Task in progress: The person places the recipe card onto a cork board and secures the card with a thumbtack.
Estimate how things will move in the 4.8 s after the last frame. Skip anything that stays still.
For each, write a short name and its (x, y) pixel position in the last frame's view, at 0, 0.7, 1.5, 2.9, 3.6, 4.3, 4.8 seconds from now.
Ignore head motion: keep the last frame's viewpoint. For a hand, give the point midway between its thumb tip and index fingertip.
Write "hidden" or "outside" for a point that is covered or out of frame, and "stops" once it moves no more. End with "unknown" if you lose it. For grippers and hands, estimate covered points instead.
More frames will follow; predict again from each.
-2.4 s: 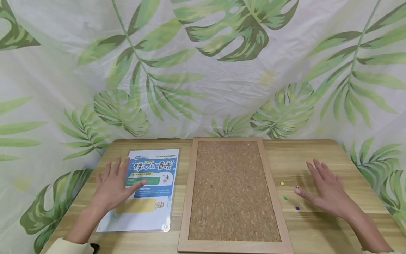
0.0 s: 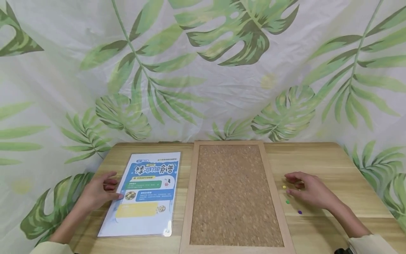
laminated recipe card: (146, 192) (151, 192) (153, 190) (158, 181) (182, 181) (197, 184) (209, 186)
yellow thumbtack: (284, 187) (284, 187) (282, 187) (281, 180) (278, 179) (270, 176) (266, 174)
left hand: (113, 182) (115, 181) (117, 180) (121, 173) (145, 171) (161, 171) (174, 172)
right hand: (276, 183) (274, 186) (272, 186) (272, 180) (269, 179) (263, 177) (257, 175)

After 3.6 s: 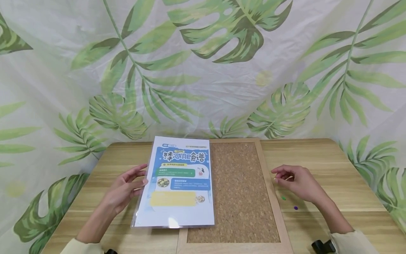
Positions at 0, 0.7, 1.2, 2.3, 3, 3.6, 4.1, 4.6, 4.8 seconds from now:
laminated recipe card: (178, 180) (193, 183) (206, 184) (227, 188) stops
yellow thumbtack: (274, 176) (266, 173) (263, 171) (252, 169) (240, 164) (227, 156) (219, 153) (213, 151) (210, 151)
left hand: (141, 171) (157, 171) (170, 171) (190, 178) stops
right hand: (265, 176) (259, 174) (253, 172) (244, 170) (232, 166) (219, 157) (212, 154) (205, 151) (202, 151)

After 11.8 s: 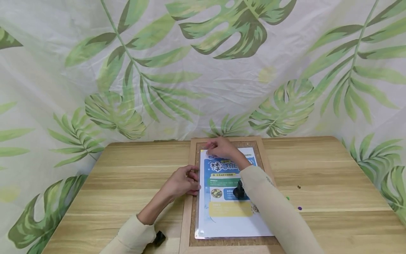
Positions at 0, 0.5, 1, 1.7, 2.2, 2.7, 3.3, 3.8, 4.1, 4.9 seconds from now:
right hand: (199, 150) (211, 153) (222, 156) (233, 164) (239, 168) (249, 173) (261, 176) (273, 175) (281, 177) (289, 185)

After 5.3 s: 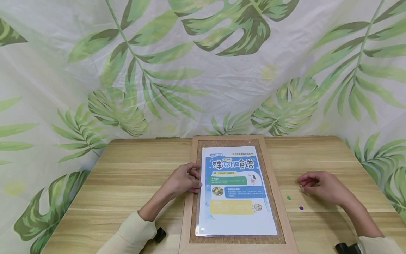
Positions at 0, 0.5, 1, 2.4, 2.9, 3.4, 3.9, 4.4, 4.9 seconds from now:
dark brown thumbtack: (301, 186) (301, 186) (300, 185) (297, 183) (295, 183) (286, 173) (278, 166) (269, 161) (261, 155)
right hand: (290, 186) (290, 185) (290, 185) (287, 185) (285, 185) (277, 174) (270, 167) (261, 162) (254, 157)

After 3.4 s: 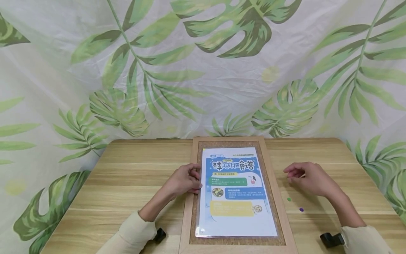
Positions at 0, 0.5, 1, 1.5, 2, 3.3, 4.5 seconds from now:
dark brown thumbtack: (287, 175) (278, 168) (270, 163) (261, 157) (256, 150) (254, 147) (253, 146)
right hand: (277, 176) (270, 169) (261, 164) (254, 158) (249, 153) (246, 149) (245, 145)

